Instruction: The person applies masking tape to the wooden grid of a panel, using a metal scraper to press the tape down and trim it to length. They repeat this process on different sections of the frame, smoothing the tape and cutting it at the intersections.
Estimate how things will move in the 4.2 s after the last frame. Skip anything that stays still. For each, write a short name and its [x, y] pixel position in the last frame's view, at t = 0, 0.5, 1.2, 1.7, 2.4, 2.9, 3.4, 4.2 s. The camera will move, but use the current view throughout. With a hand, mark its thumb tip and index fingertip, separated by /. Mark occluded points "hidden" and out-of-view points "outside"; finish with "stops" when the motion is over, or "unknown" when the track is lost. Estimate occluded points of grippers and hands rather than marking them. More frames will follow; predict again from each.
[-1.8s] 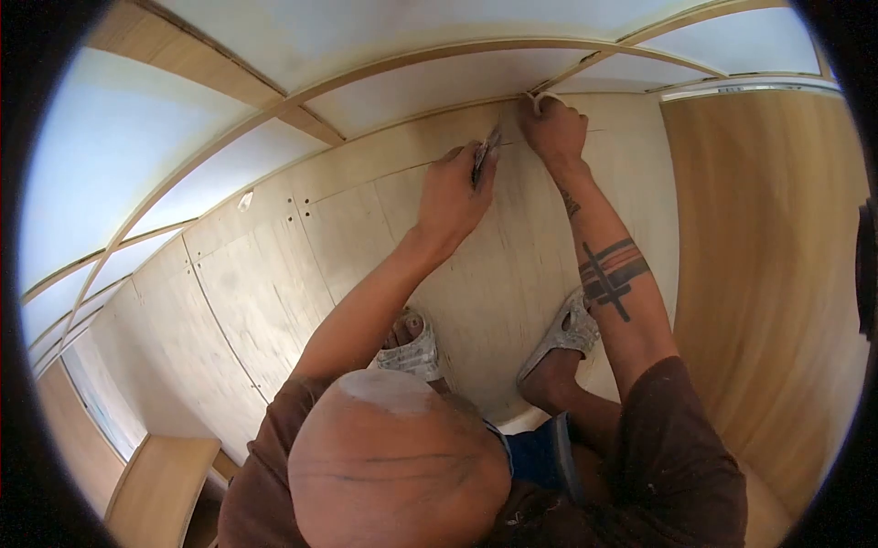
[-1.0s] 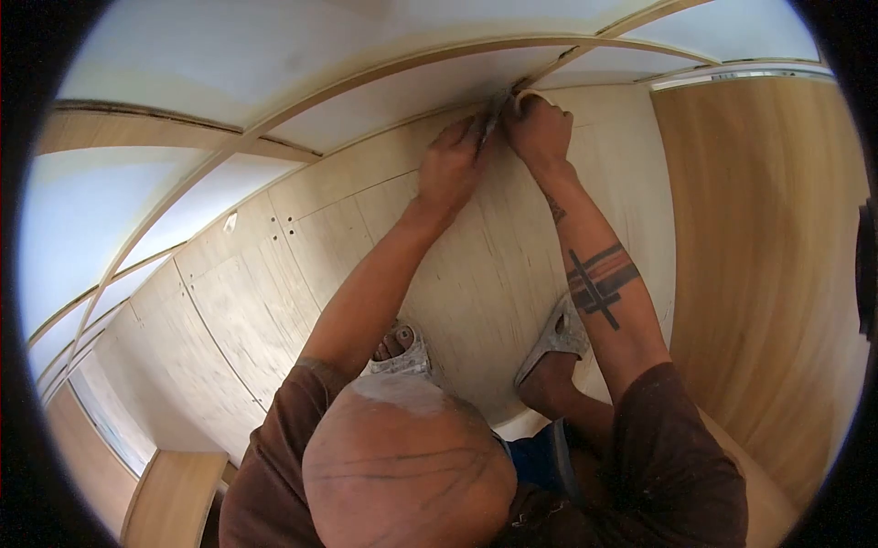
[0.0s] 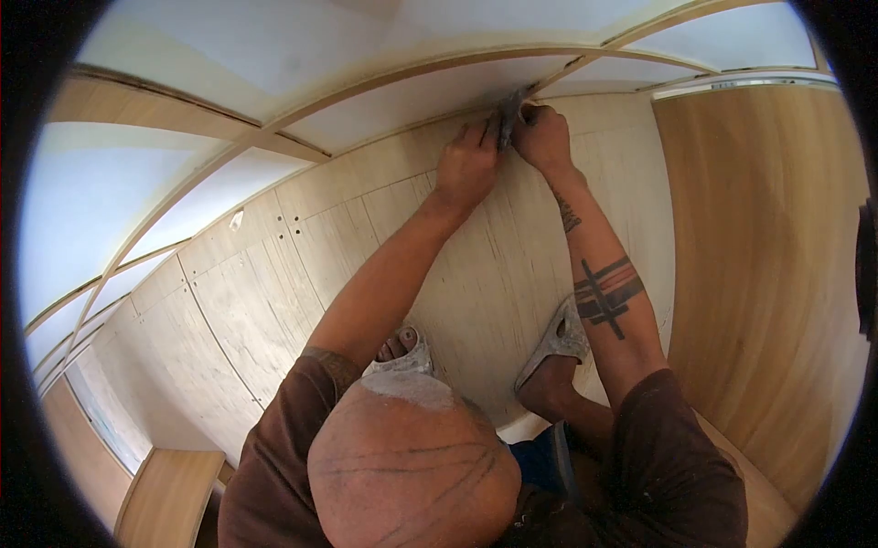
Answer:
metal scraper: [509, 118] [502, 121] [498, 246] [449, 276] [765, 456] outside [367, 539] hidden
roll of masking tape: [528, 112] [576, 153] hidden hidden hidden [450, 307] [350, 422] hidden
left hand: [500, 139]/[497, 112] [493, 145]/[489, 126] [488, 258]/[472, 254] [437, 276]/[424, 265] unknown
right hand: [505, 108]/[517, 113] [560, 161]/[584, 167] [599, 306]/[609, 291] [565, 307]/[560, 295] [542, 310]/[530, 284] [464, 330]/[470, 321] [361, 414]/[353, 373] unknown

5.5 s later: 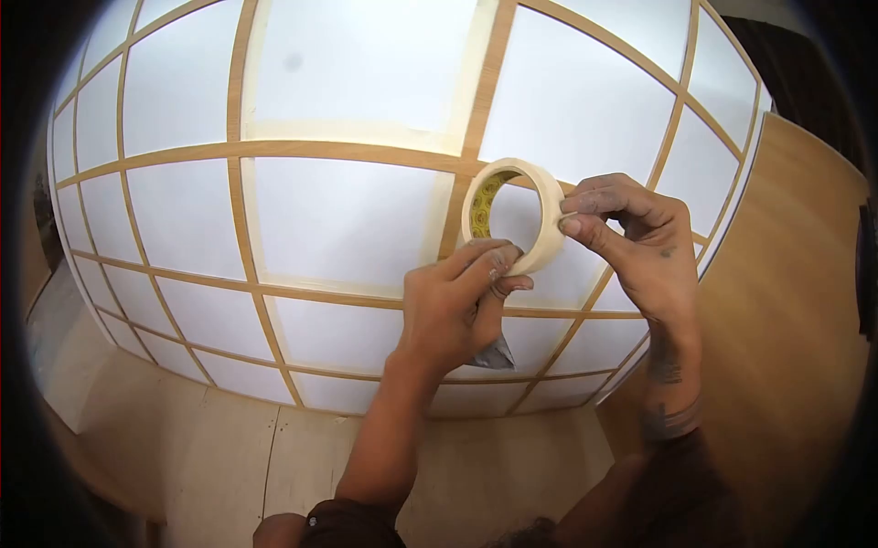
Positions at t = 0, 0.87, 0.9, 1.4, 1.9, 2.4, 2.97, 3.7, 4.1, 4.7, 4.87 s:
metal scraper: [491, 348] [494, 364] [494, 364] [510, 371] [506, 371] [485, 371] [493, 370] [497, 366] [498, 362] stops
roll of masking tape: [513, 216] [495, 244] [494, 242] [488, 254] [493, 259] [477, 249] [489, 250] [491, 246] stops
left hand: [502, 268]/[507, 251] [523, 255]/[499, 262] [525, 251]/[501, 264] [521, 251]/[493, 281] [518, 251]/[508, 274] [493, 241]/[493, 278] [504, 241]/[504, 279] [502, 242]/[506, 274] [504, 243]/[507, 273] [501, 239]/[503, 269] [501, 238]/[504, 267]
right hand: [564, 220]/[566, 205] [533, 121]/[543, 123] [534, 115]/[544, 116] [553, 34]/[560, 33] [534, 16]/[541, 13] [540, 15]/outside [535, 13]/outside [534, 11]/[562, 3] [535, 12]/[565, 5] [552, 80]/[560, 86] [542, 202]/[539, 204]

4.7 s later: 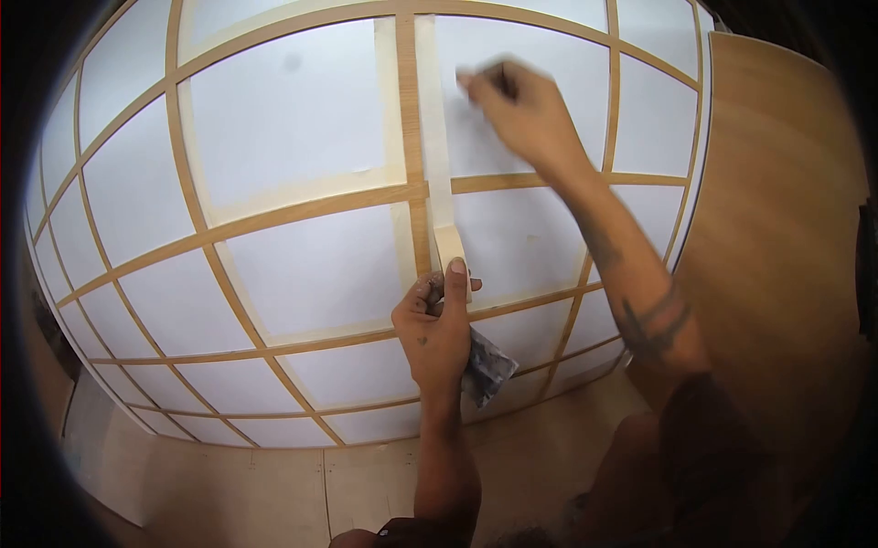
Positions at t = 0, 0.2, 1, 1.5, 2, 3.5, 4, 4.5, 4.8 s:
metal scraper: [484, 367] [484, 365] [582, 166] [456, 28] [457, 44] [455, 101] [455, 127] [456, 151] [458, 150]
left hand: [458, 255]/[472, 280] [459, 254]/[473, 278] [464, 247]/[471, 270] [461, 247]/[470, 271] [463, 251]/[470, 275] [478, 265]/[475, 286] [477, 266]/[472, 283] stops
right hand: [464, 83]/[477, 84] [479, 214]/[483, 213] [603, 187]/[606, 155] [514, 54]/[485, 24] [498, 62]/[474, 25] [507, 131]/[466, 85] [496, 156]/[469, 109] [493, 178]/[468, 135] [502, 179]/[474, 136]

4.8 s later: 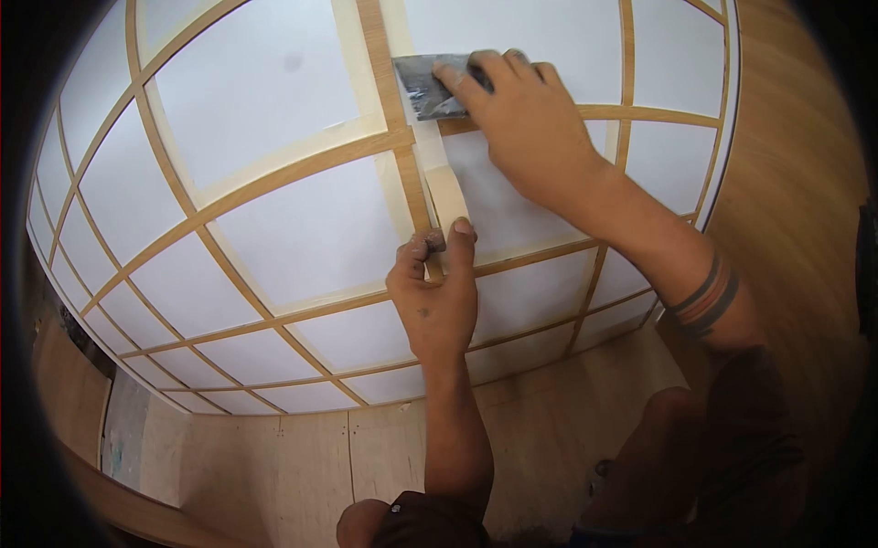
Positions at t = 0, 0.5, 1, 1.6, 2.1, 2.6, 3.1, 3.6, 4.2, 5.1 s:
metal scraper: [438, 86] [438, 80] [439, 71] [438, 69] [435, 73] [438, 77] [436, 28] [435, 54] [435, 85] [442, 128]
roll of masking tape: [447, 205] [449, 218] [430, 228] [427, 238] [434, 228] [436, 224] [436, 222] [440, 223] stops
left hand: [463, 220]/[462, 237] [463, 229]/[462, 264] [430, 230]/[443, 270] [413, 231]/[436, 270] [429, 215]/[450, 255] [433, 213]/[452, 252] [432, 211]/[451, 249] [433, 213]/[454, 247] [448, 238]/[455, 255] [453, 240]/[463, 248]
right hand: [496, 115]/[455, 69] [503, 106]/[449, 59] [502, 94]/[449, 50] [501, 90]/[448, 46] [496, 96]/[448, 51] [500, 102]/[452, 56] [492, 30]/[454, 10] outside [496, 108]/[443, 67] [495, 149]/[454, 113]

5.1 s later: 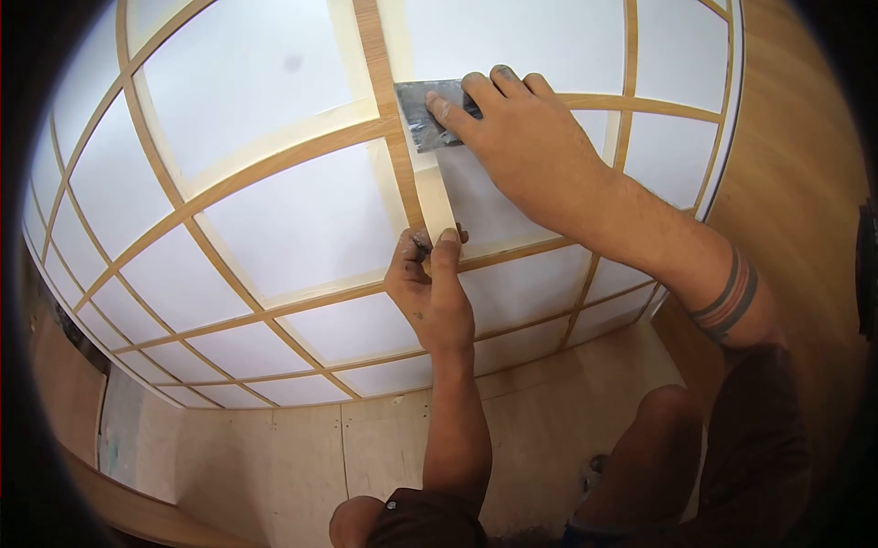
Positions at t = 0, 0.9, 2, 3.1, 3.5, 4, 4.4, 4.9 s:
metal scraper: [436, 114] [436, 121] [444, 61] [435, 82] [437, 106] [439, 126] [442, 115] [436, 76]
roll of masking tape: [436, 207] [435, 205] [452, 216] [441, 219] [442, 220] [441, 216] [439, 223] [448, 229]
left hand: [447, 232]/[457, 239] [445, 228]/[458, 228] [458, 235]/[467, 220] [439, 217]/[460, 227] [440, 218]/[460, 231] [441, 220]/[457, 226] [420, 224]/[439, 221] [427, 237]/[447, 227]
right hand: [492, 136]/[450, 98] [501, 134]/[461, 108] [519, 81]/[462, 47] [495, 100]/[450, 65] [500, 123]/[453, 90] [496, 143]/[454, 112] [507, 131]/[464, 99] [503, 95]/[456, 60]

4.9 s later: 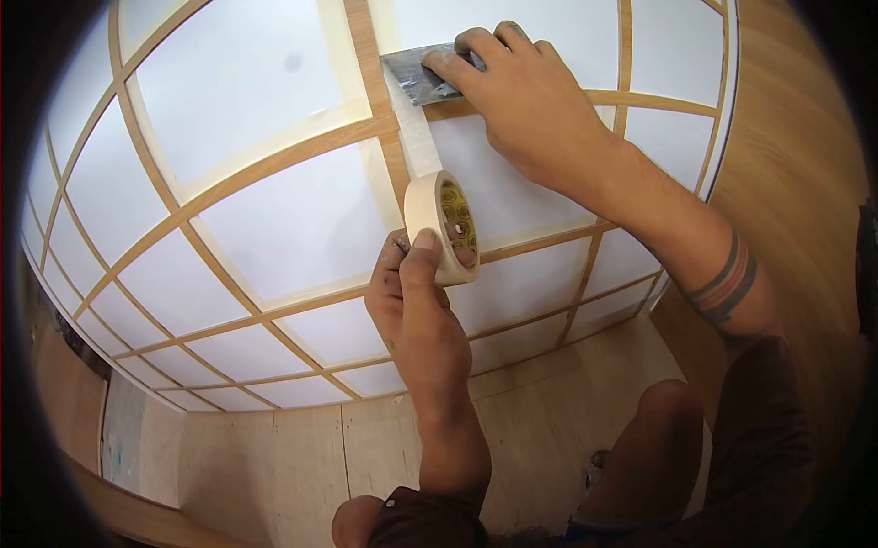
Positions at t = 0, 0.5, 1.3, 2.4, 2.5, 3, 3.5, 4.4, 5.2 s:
metal scraper: [428, 74] [428, 104] [432, 127] [431, 114] [427, 107] [437, 94] [438, 96] [429, 91] [561, 74]
roll of masking tape: [442, 227] [442, 224] [446, 217] [436, 211] [436, 210] [423, 210] [418, 210] [398, 211] [516, 287]
left hand: [421, 237]/[441, 226] [425, 227]/[444, 224] [431, 218]/[454, 223] [443, 217]/[460, 230] [443, 215]/[458, 227] [425, 203]/[444, 216] [419, 196]/[440, 208] [404, 192]/[423, 201] [528, 334]/[521, 306]
right hand: [496, 92]/[448, 58] [485, 126]/[447, 91] [491, 144]/[451, 113] [491, 116]/[459, 100] [493, 104]/[454, 91] [496, 83]/[456, 80] [491, 76]/[453, 80] [458, 84]/[450, 77] [572, 100]/[564, 69]

